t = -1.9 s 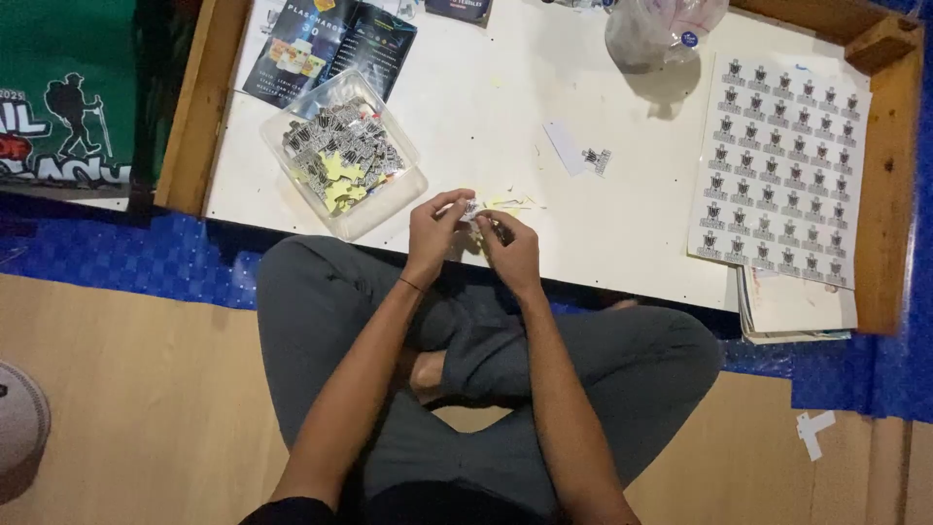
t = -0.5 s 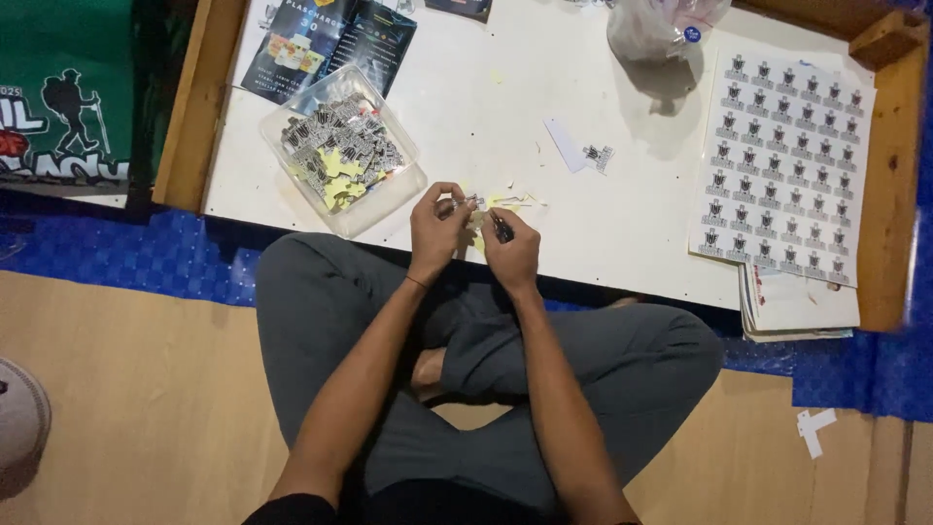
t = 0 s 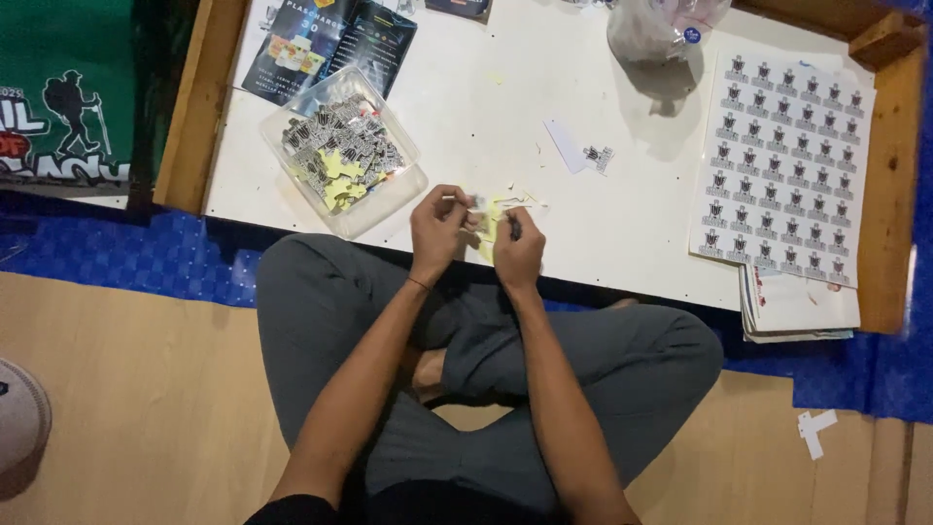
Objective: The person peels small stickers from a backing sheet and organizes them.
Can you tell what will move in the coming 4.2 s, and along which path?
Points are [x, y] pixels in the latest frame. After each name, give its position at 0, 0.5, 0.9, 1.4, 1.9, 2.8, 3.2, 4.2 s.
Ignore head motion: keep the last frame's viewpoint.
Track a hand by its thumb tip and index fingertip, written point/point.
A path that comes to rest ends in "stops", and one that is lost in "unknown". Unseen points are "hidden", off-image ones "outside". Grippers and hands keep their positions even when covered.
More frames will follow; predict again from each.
small black snips: [513, 226] [511, 222] [493, 213] [486, 217] [487, 218] [487, 220] [487, 219] [518, 218]
left hand: [467, 201]/[469, 200] [469, 202]/[467, 180] [473, 206]/[470, 184] [480, 208]/[474, 186] [482, 208]/[476, 187] [480, 210]/[473, 189] [478, 210]/[472, 189] [479, 212]/[471, 200]
right hand: [508, 220]/[499, 220] [505, 215]/[509, 206] [512, 206]/[487, 209] [490, 206]/[484, 249] [491, 205]/[485, 248] [492, 205]/[486, 252] [488, 204]/[482, 248] [504, 212]/[499, 217]

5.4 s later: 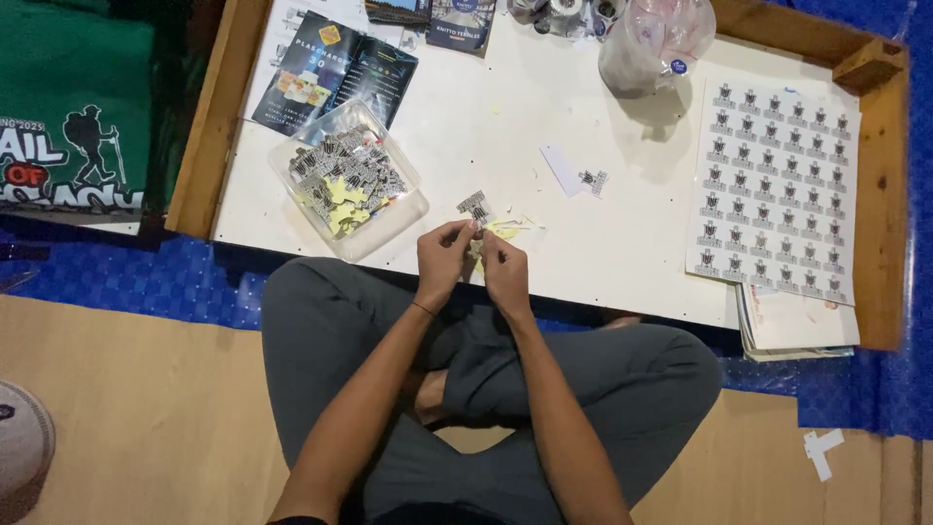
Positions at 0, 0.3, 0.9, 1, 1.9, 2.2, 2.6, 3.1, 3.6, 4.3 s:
small black-and-white logo sticker: [475, 209] [477, 207] [480, 208] [480, 209] [496, 212] [496, 208] [483, 210] stops
small black snips: [485, 235] [484, 233] [487, 233] [487, 233] [522, 233] [522, 230] [512, 232] [490, 229] stops
right hand: [490, 225]/[482, 268] [491, 223]/[483, 268] [492, 223]/[488, 268] [490, 222]/[486, 268] [513, 223]/[504, 228] [512, 221]/[504, 225] [502, 223]/[493, 229] [495, 218]/[486, 260] [496, 223]/[483, 251] [493, 220]/[485, 258]

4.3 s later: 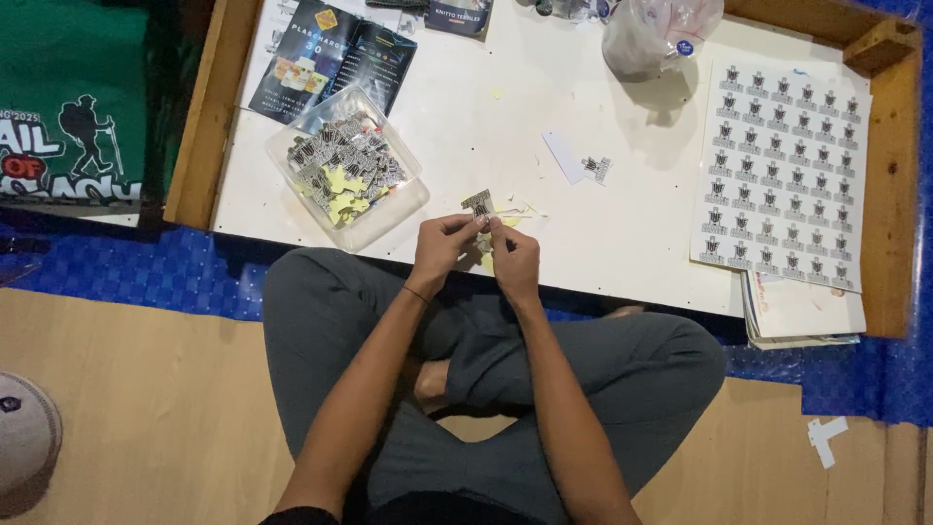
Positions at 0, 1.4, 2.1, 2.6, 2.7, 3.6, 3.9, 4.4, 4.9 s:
small black-and-white logo sticker: [478, 206] [505, 207] [491, 190] [496, 198] [496, 199] [497, 198] [497, 199] [499, 207] [507, 204]
small black snips: [490, 225] [524, 223] [490, 218] [488, 222] [487, 222] [488, 222] [488, 223] [518, 228] [523, 225]
left hand: [487, 219]/[481, 219] [489, 217]/[486, 215] [471, 204]/[470, 200] [478, 207]/[476, 204] [479, 207]/[477, 204] [479, 209]/[479, 205] [479, 211]/[478, 206] [484, 215]/[484, 212] [478, 211]/[484, 201]
right hand: [495, 215]/[487, 253] [508, 215]/[508, 236] [501, 214]/[483, 244] [498, 212]/[487, 249] [497, 212]/[488, 250] [496, 212]/[488, 253] [493, 213]/[488, 256] [504, 214]/[499, 220] [510, 214]/[505, 220]

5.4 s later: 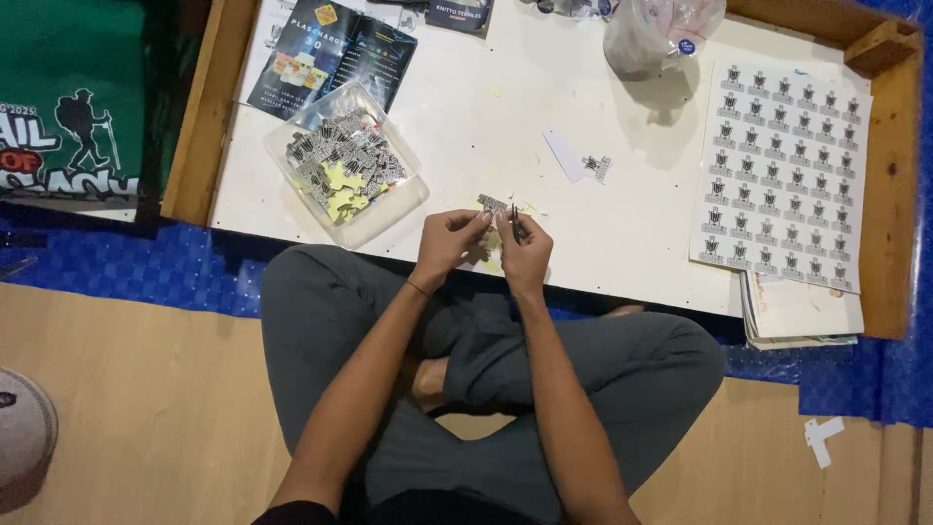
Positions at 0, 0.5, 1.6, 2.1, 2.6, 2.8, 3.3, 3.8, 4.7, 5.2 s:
small black-and-white logo sticker: [493, 207] [473, 195] [478, 198] [473, 206] stops
small black snips: [515, 222] [489, 220] [487, 223] stops
left hand: [490, 216]/[485, 215] [472, 206]/[474, 211] [477, 209]/[480, 214] [479, 215]/[464, 183] [475, 208]/[469, 193] [476, 208]/[470, 193] [479, 209]/[470, 195] stops
right hand: [503, 215]/[498, 220] [496, 210]/[481, 249] [492, 212]/[488, 256] stops

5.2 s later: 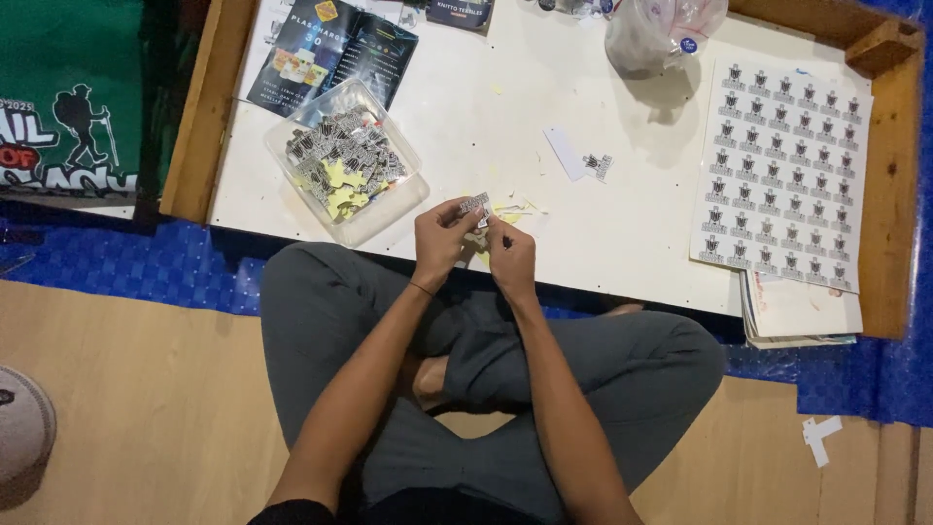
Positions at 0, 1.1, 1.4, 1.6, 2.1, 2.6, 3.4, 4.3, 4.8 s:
small black-and-white logo sticker: [475, 209] [474, 208] [487, 219] [476, 215] [490, 209] [481, 199] [484, 203] [479, 198] [495, 202]
small black snips: [487, 227] [487, 226] [511, 223] [505, 225] [519, 221] [489, 219] [490, 221] [494, 219] [523, 222]
left hand: [481, 213]/[472, 198] [476, 209]/[466, 198] [491, 224]/[489, 215] [485, 218]/[483, 204] [488, 216]/[486, 223] [476, 208]/[477, 212] stops
right hand: [492, 217]/[486, 253] [492, 216]/[481, 248] [499, 214]/[492, 217] [490, 217]/[487, 221] [503, 213]/[499, 229] [501, 212]/[481, 243] [498, 212]/[482, 237] [507, 211]/[486, 235] [508, 211]/[508, 212]

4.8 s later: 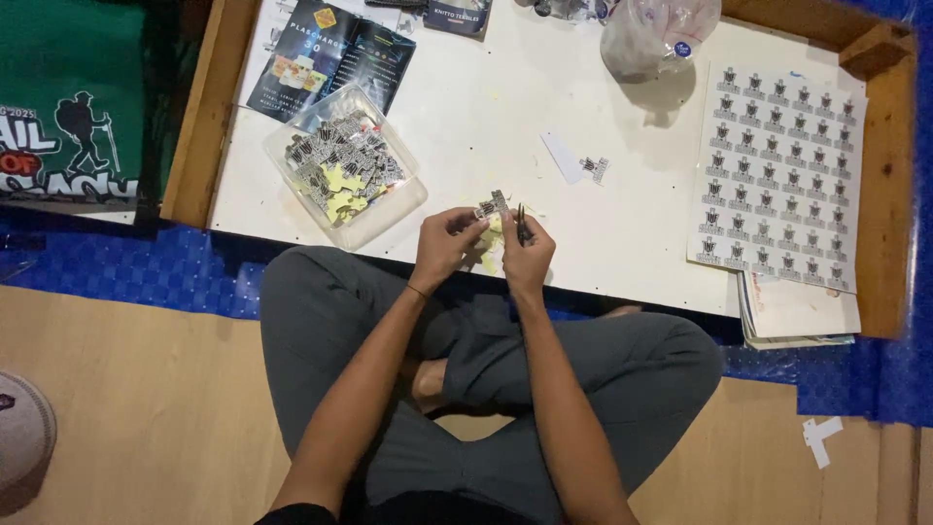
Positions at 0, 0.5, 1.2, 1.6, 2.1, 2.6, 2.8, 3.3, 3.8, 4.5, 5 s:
small black-and-white logo sticker: [494, 206] [476, 220] [488, 238] [482, 229] [485, 226] [486, 228] [485, 229] [486, 231] [486, 229] [487, 232] [504, 209]
small black snips: [522, 225] [507, 229] [516, 222] [497, 229] [495, 233] [495, 235] [495, 235] [497, 235] [499, 234] [506, 231] [532, 223]
left hand: [487, 227]/[481, 215] [475, 207]/[478, 200] [486, 224]/[485, 215] [479, 213]/[475, 209] [476, 210]/[475, 207] [480, 214]/[479, 210] [482, 215]/[481, 210] [482, 218]/[483, 213] [482, 218]/[482, 214] [482, 218]/[481, 214] [465, 215]/[467, 173]
right hand: [507, 215]/[507, 215] [491, 228]/[490, 227] [504, 215]/[498, 219] [502, 219]/[484, 245] [498, 218]/[484, 248] [495, 220]/[487, 256] [495, 220]/[489, 255] [500, 219]/[490, 259] [500, 219]/[492, 257] [502, 214]/[492, 241] [518, 213]/[516, 216]

